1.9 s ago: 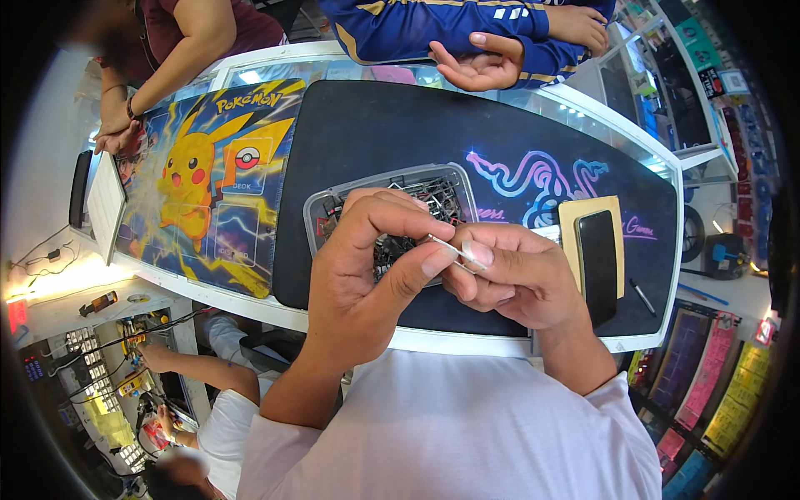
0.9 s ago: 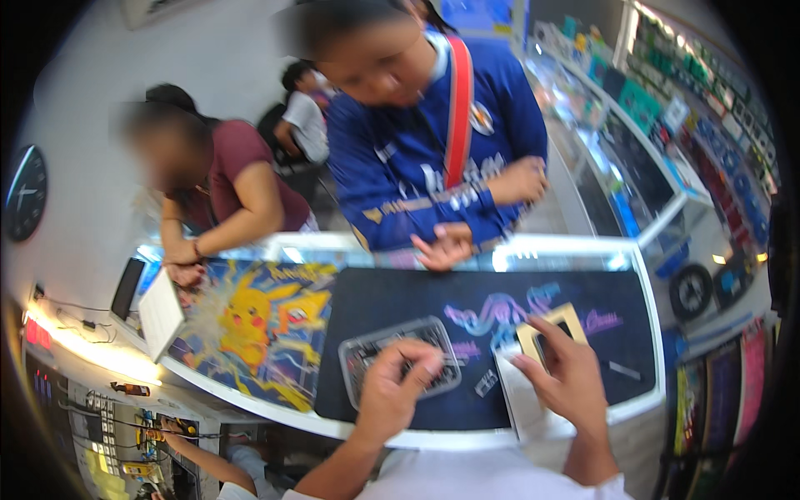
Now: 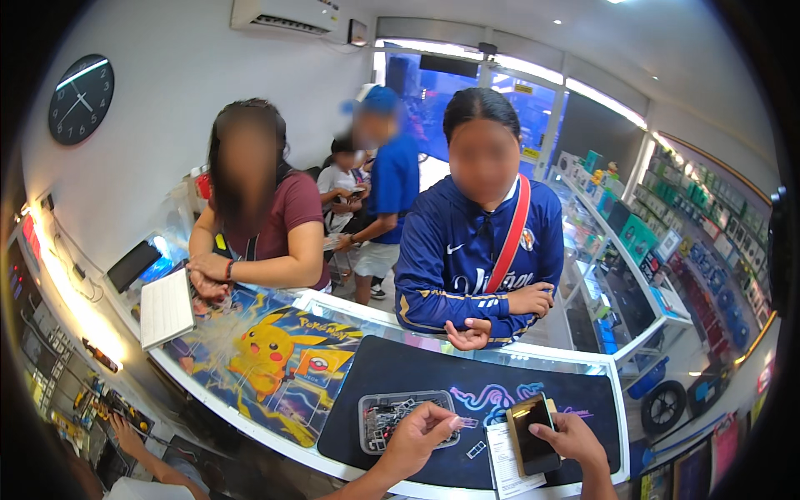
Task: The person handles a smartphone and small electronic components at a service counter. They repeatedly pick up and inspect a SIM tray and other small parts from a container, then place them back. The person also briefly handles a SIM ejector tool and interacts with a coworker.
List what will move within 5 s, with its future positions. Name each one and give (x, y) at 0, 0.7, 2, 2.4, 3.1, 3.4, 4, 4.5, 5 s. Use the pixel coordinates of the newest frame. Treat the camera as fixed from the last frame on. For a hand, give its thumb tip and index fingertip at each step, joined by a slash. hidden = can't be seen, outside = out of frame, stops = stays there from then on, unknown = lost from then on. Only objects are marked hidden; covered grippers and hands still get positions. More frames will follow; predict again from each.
silver SIM tray: (466, 422) (478, 392) (486, 394) (488, 393) (497, 393) hidden hidden hidden hidden
black smartphone with light green edges: (534, 435) (506, 421) (509, 420) (510, 418) (511, 424) (511, 425) (507, 419) (502, 422) (497, 426)
left hand: (454, 420)/(455, 420) (467, 391)/(465, 398) (477, 386)/(474, 392) (478, 385)/(476, 391) (491, 387)/(495, 385) (494, 386)/(498, 384) (482, 398)/(480, 398) (477, 404)/(474, 400) (472, 399)/(472, 405)
right hand: (532, 429)/(537, 434) (518, 412)/(498, 405) (524, 415)/(502, 412) (523, 412)/(503, 409) (527, 411)/(499, 409) (529, 409)/(498, 408) (514, 419)/(498, 417) (507, 421)/(497, 421) (507, 419)/(492, 423)

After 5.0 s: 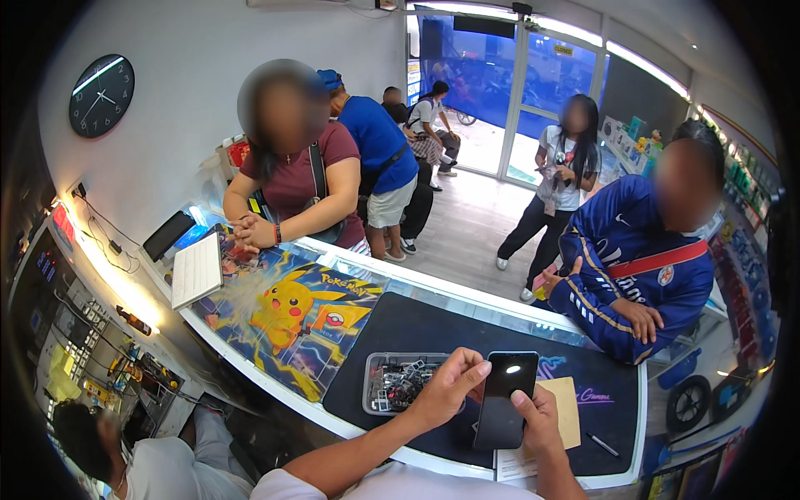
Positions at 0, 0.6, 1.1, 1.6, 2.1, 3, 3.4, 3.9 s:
silver SIM tray: hidden hidden (477, 383) (395, 377) hidden hidden hidden hidden
black smartphone with light green edges: (505, 400) (498, 405) (513, 410) (543, 420) (533, 421) (532, 409) stops
left hand: (481, 367)/(481, 374) (475, 373)/(476, 373) (468, 373)/(469, 376) (386, 372)/(385, 367) (412, 382)/(412, 371) unknown
right hand: (516, 394)/(501, 396) (506, 397)/(498, 391) (527, 387)/(515, 382) (545, 392)/(544, 403) (538, 397)/(555, 400) (433, 386)/(439, 374) (431, 387)/(438, 382) (429, 375)/(431, 371)

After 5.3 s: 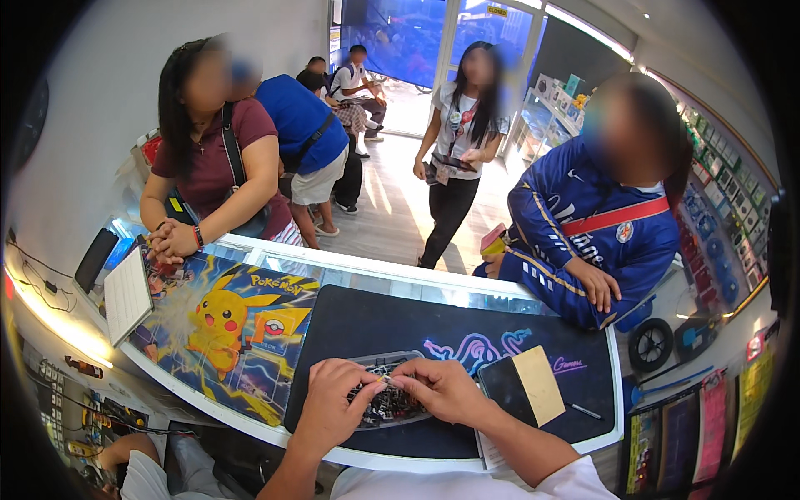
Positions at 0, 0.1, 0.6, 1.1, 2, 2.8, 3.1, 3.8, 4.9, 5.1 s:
dark blue smartphone with large camera lenses: hidden hidden (449, 186) (450, 198) (440, 302) (415, 354) (374, 359) (250, 436) outside outside
left hand: (379, 388)/(374, 382) (377, 391)/(373, 383) (382, 286)/(374, 282) (416, 220)/(434, 193) (388, 304)/(397, 290) (412, 347)/(416, 331) (365, 346)/(392, 325) (251, 405)/(291, 380) outside outside
right hand: (397, 382)/(394, 378) (399, 379)/(397, 376) (394, 388)/(394, 382) (392, 387)/(390, 379) (474, 308)/(447, 310) (454, 323)/(431, 334) (453, 323)/(435, 344) (423, 347)/(417, 366) (253, 394)/(250, 387) (250, 383)/(250, 378)

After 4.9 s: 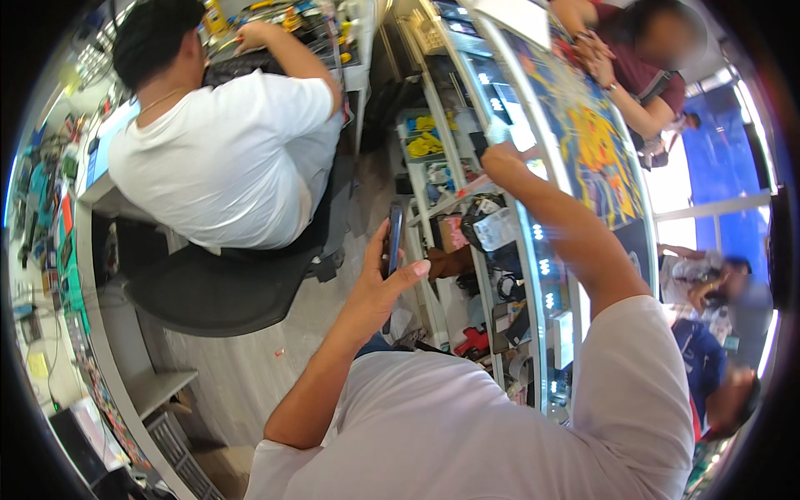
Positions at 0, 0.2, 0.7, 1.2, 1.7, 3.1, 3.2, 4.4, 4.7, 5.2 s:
dark blue smartphone with large camera lenses: (394, 247) (359, 244) (325, 263) (412, 257) (434, 231) (430, 208) (432, 207) (488, 243) (525, 275) (547, 312)
SIM ejector pin on a pink strap: (490, 175) (491, 167) (394, 226) (451, 203) (480, 231) (467, 230) (468, 223) hidden hidden hidden
left hand: (421, 264)/(392, 227) (383, 257)/(362, 226) (307, 225)/(353, 227) (414, 204)/(435, 209) (458, 227)/(431, 178) (432, 249)/(414, 151) (432, 248)/(413, 153) (480, 199)/(475, 184) (528, 216)/(533, 213) (567, 259)/(557, 262)
right hand: (491, 174)/(492, 167) (495, 165)/(497, 163) (386, 223)/(396, 229) (448, 202)/(435, 199) (479, 237)/(475, 248) (467, 233)/(457, 240) (467, 232)/(457, 240) (493, 236)/(480, 236) (541, 255)/(511, 259) (561, 303)/(539, 295)

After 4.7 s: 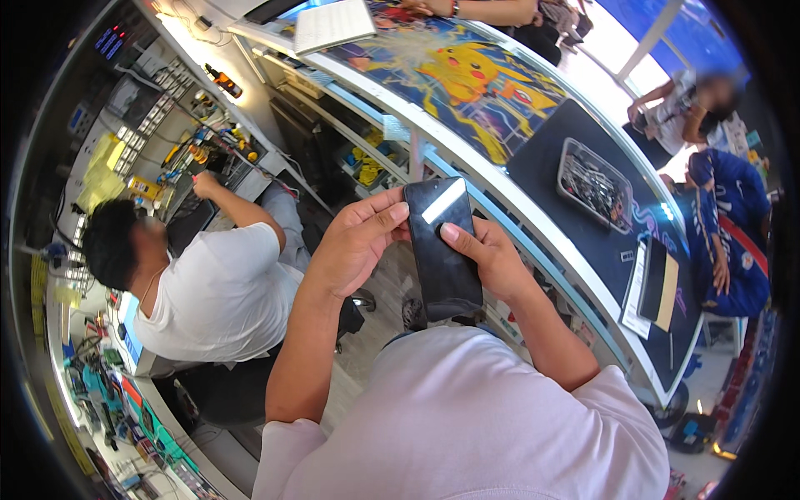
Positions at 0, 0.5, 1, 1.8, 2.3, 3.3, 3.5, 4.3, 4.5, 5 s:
dark blue smartphone with large camera lenses: (444, 247) (500, 261) (535, 279) (589, 290) (661, 340) (682, 337) (667, 313) outside (221, 482) (154, 425)
dark-edged SIM tray with card: hidden (479, 217) (517, 231) (591, 149) (663, 119) hidden hidden hidden hidden hidden
left hand: (401, 204)/(418, 192) (472, 209)/(472, 214) (521, 219)/(515, 226) (589, 142)/(585, 149) (660, 118)/(660, 117) (669, 112)/(664, 109) (683, 166)/(672, 152) outside outside/(152, 499) unknown
right hand: (444, 222)/(433, 240) (503, 247)/(488, 249) (544, 263)/(525, 262) (609, 274)/(579, 262) (676, 335)/(661, 318) (699, 329)/(686, 318) (682, 302)/(669, 299) outside/(238, 494) (217, 484)/(217, 478) (150, 426)/(151, 416)

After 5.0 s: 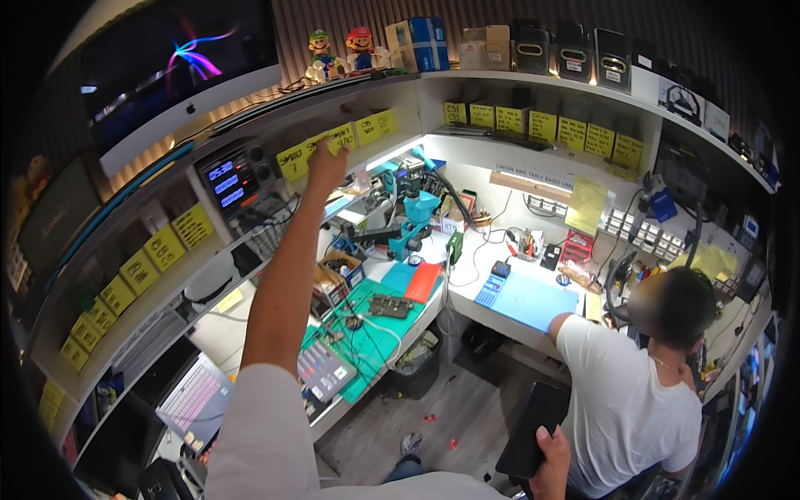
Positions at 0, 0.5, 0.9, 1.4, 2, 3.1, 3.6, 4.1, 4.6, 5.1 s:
dark blue smartphone with large camera lenses: (534, 430) (514, 363) (514, 355) (528, 351) (535, 388) (533, 287) (535, 289) hidden hidden hidden
bubble-wrapped phone part: hidden hidden hidden (377, 141) (503, 368) (550, 277) (554, 291) (558, 292) hidden hidden
left hand: (345, 147)/(327, 139) (301, 133)/(295, 134) (311, 124)/(307, 124) (365, 144)/(363, 132) (509, 340)/(530, 343) (555, 270)/(555, 268) (558, 285)/(564, 279) (555, 285)/(559, 278) (573, 271)/(573, 256) outside
right hand: (542, 430)/(536, 415) (519, 356)/(523, 357) (520, 353)/(521, 347) (535, 353)/(532, 342) (539, 383)/(532, 379) (560, 349)/(554, 357) (562, 367)/(553, 372) (562, 358)/(552, 365) (588, 425)/(568, 427) unknown

